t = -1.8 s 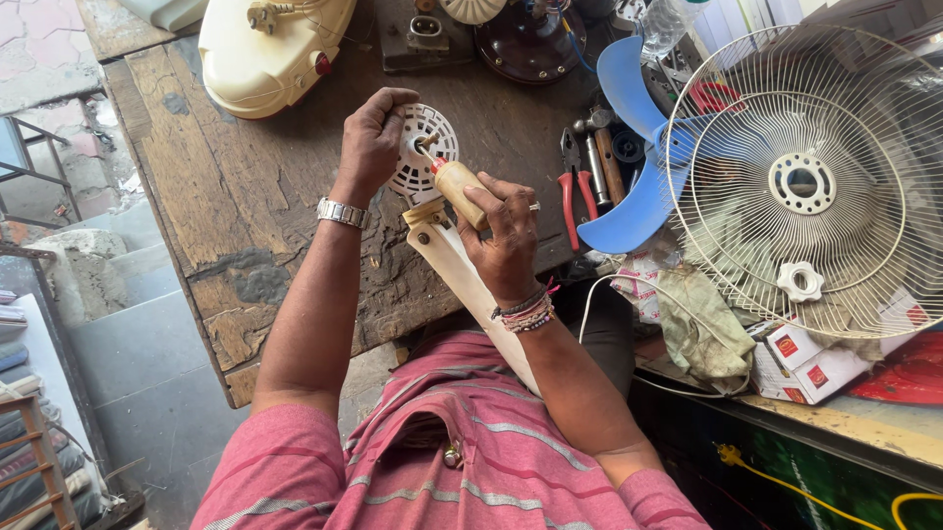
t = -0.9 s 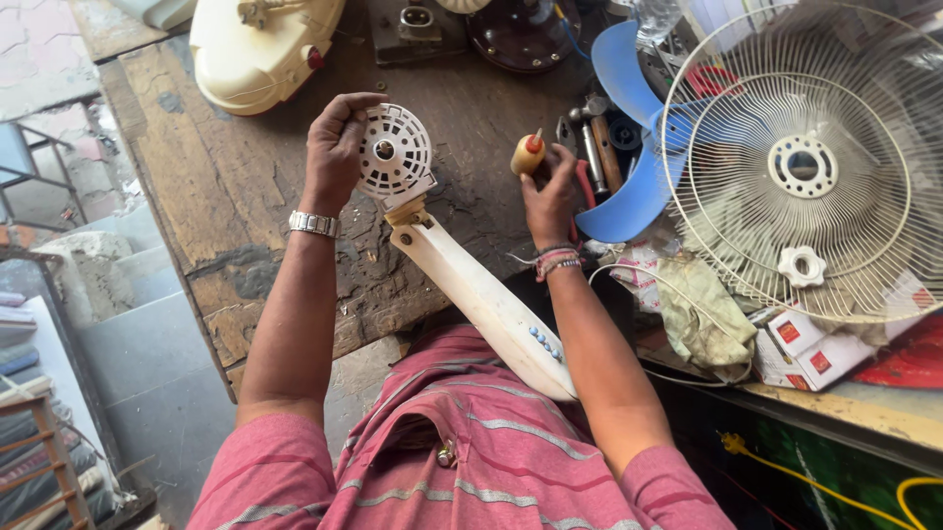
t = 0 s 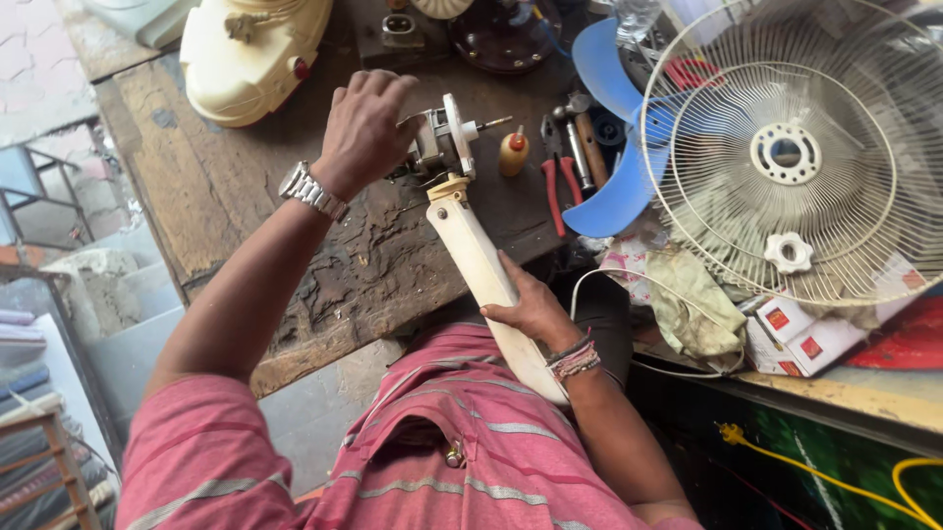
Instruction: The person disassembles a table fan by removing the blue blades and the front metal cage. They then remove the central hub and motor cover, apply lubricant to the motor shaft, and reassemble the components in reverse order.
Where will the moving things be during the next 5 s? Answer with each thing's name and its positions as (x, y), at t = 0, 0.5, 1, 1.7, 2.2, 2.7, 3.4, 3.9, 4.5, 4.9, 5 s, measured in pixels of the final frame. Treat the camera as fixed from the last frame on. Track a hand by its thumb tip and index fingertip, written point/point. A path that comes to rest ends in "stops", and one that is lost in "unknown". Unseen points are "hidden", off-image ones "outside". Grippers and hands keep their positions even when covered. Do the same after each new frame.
white fan motor and stand assembly: (460, 225) (456, 223) (433, 237) (434, 239) (433, 237) (418, 243) (409, 264) (446, 228) (443, 214) stops
left hand: (421, 120)/(410, 82) (460, 104)/(441, 95) (381, 130)/(384, 90) (388, 132)/(392, 99) (387, 132)/(391, 98) (341, 156)/(347, 110) (292, 178)/(315, 177) (353, 148)/(352, 139) (348, 198)/(338, 195) (347, 199)/(337, 204) (347, 197)/(336, 208)
right hand: (481, 313)/(501, 248) (492, 312)/(504, 256) (473, 318)/(492, 252) (427, 129)/(458, 117) (430, 121)/(457, 124) (496, 311)/(507, 281) (488, 348)/(472, 296) (495, 320)/(519, 261) (509, 346)/(540, 291) stops

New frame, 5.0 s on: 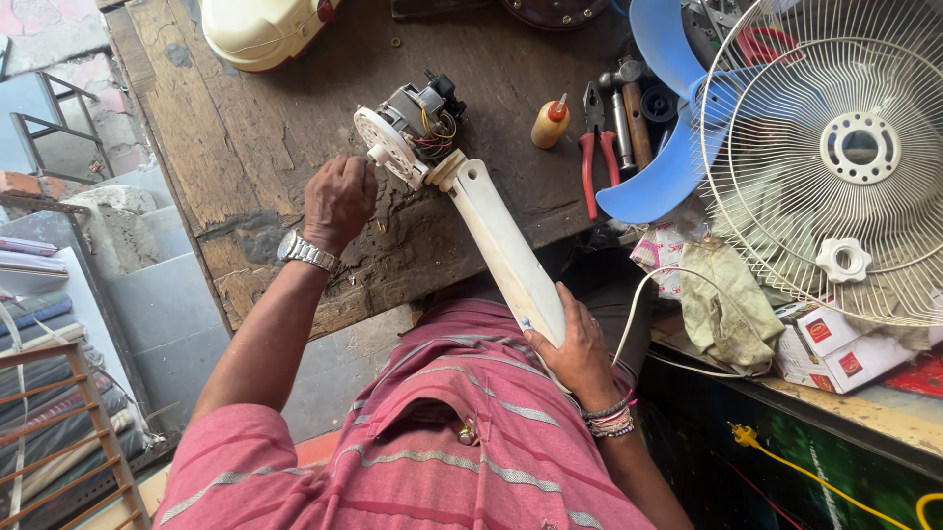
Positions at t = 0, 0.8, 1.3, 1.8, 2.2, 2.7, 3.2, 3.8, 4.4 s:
left hand: (372, 166)/(360, 176) (357, 166)/(368, 184) (357, 173)/(349, 200) (348, 168)/(357, 190) (378, 152)/(360, 151) (397, 115)/(343, 107) (384, 145)/(346, 116) (364, 170)/(347, 130) (367, 169)/(366, 135)

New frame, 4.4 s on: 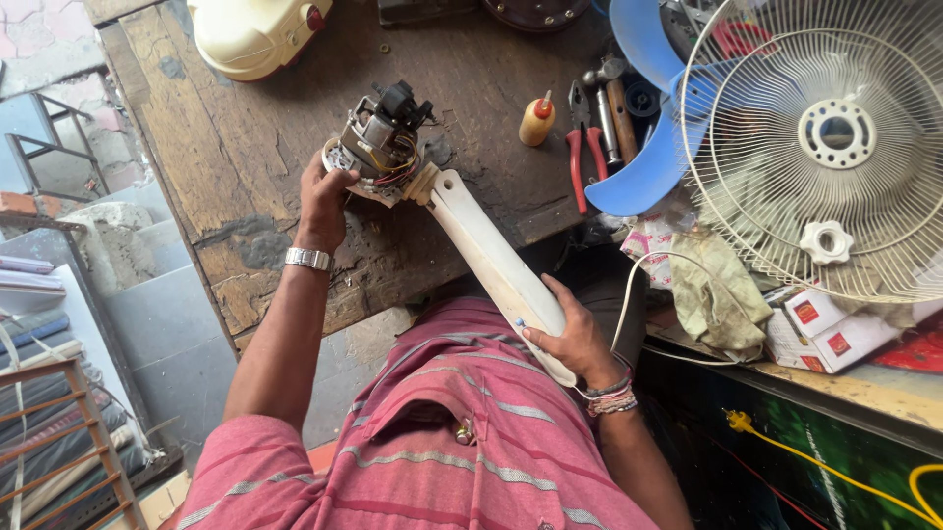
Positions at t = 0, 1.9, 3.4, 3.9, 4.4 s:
white fan motor and stand assembly: (451, 199) hidden (528, 28) (548, 4) outside
right hand: (523, 333)/(548, 272) (505, 331)/(504, 291) (506, 26)/outside (539, 44)/outside (570, 23)/outside

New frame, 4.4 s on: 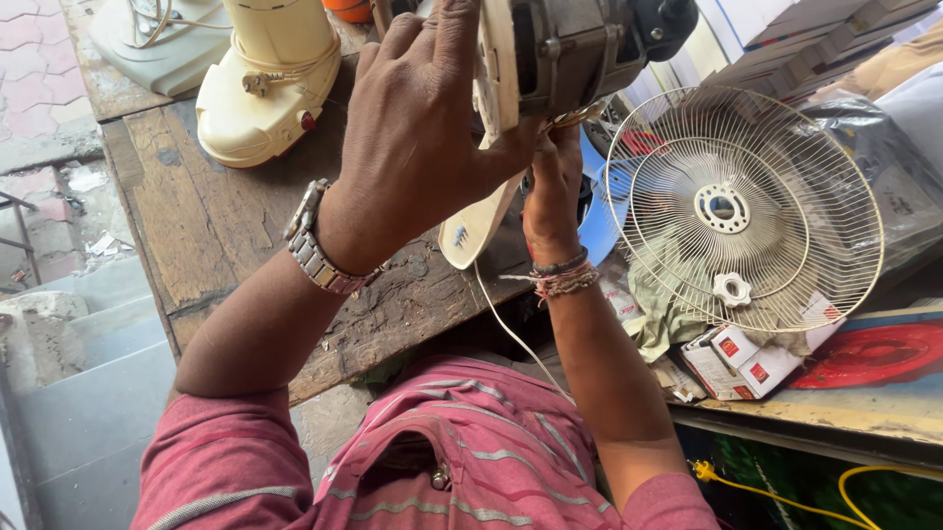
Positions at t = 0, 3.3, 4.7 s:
left hand: (526, 121)/outside outside (398, 11)/outside
right hand: (534, 132)/(543, 88) (475, 153)/(540, 104) (472, 152)/(533, 112)

